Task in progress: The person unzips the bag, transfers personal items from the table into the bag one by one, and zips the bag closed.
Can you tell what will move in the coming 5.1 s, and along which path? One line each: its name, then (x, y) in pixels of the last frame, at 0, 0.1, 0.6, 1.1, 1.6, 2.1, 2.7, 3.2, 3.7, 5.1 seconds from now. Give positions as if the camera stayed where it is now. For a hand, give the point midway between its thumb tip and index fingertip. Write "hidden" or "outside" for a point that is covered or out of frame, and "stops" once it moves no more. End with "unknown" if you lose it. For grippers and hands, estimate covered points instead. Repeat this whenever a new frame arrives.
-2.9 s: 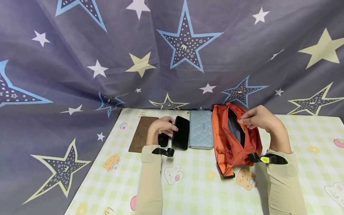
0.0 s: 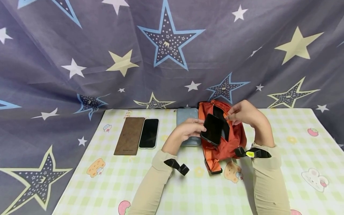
black smartphone: (212, 130) (210, 129) (206, 131) (215, 129) (212, 136) (212, 135) (212, 133) (214, 129) (220, 128) (223, 130)
left hand: (201, 125) (199, 125) (196, 126) (204, 124) (202, 132) (202, 131) (201, 128) (203, 123) (209, 123) (214, 123)
right hand: (221, 118) (222, 118) (223, 118) (222, 120) (219, 126) (218, 125) (217, 121) (216, 120) (219, 119) (222, 118)

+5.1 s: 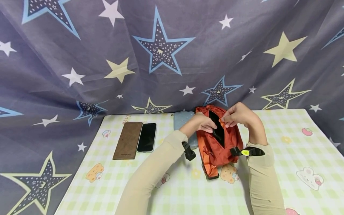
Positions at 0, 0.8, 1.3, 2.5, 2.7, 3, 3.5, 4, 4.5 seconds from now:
left hand: (210, 125) (212, 131) (210, 130) (188, 117) (170, 111) (151, 114) (146, 124) (147, 128) (149, 129)

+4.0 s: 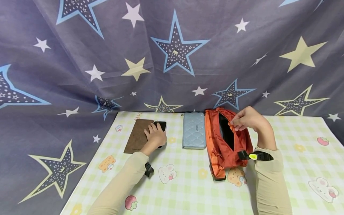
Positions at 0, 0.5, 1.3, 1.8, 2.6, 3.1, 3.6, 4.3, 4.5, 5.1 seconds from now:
left hand: (158, 126) (160, 127) (161, 128) (160, 128) (160, 131) (157, 129) (153, 128) stops

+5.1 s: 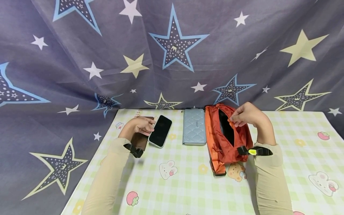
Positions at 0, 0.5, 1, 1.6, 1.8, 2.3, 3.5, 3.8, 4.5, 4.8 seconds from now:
smartphone in a white case: (160, 131) (165, 124) (175, 120) (197, 124) (203, 124) (215, 127) (223, 132) (223, 130) (227, 128) (228, 129)
left hand: (151, 126) (154, 120) (163, 116) (186, 118) (192, 118) (203, 119) (211, 128) (210, 127) (216, 125) (219, 128)

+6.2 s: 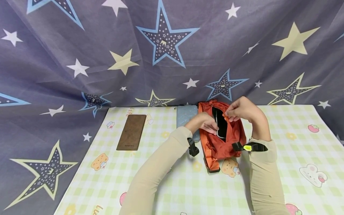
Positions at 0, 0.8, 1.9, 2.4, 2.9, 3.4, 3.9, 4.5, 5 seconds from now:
orange waist bag: (221, 133) (221, 134) (221, 134) (221, 134) (221, 134) (221, 134) (227, 125) (231, 107) (229, 112)
left hand: (213, 130) (212, 126) (210, 143) (215, 147) (216, 149) (211, 150) (207, 139) (200, 102) (199, 107)
right hand: (220, 114) (219, 115) (213, 122) (212, 110) (205, 107) (205, 109) (232, 96) (257, 97) (252, 102)

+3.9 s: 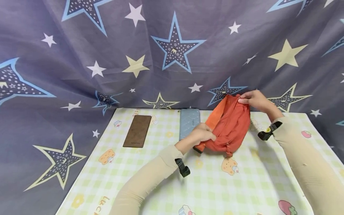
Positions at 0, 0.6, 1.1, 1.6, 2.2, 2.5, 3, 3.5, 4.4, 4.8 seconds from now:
orange waist bag: (227, 126) (232, 110) (229, 115) (228, 117) (228, 118) stops
left hand: (209, 138) (203, 104) (202, 109) (203, 115) (202, 112) (202, 111) (204, 111) (235, 104) (244, 101) (246, 101)
right hand: (232, 100) (255, 102) (250, 107) (249, 107) (247, 111) (248, 111) (248, 111) (247, 110) (247, 109) (250, 105)

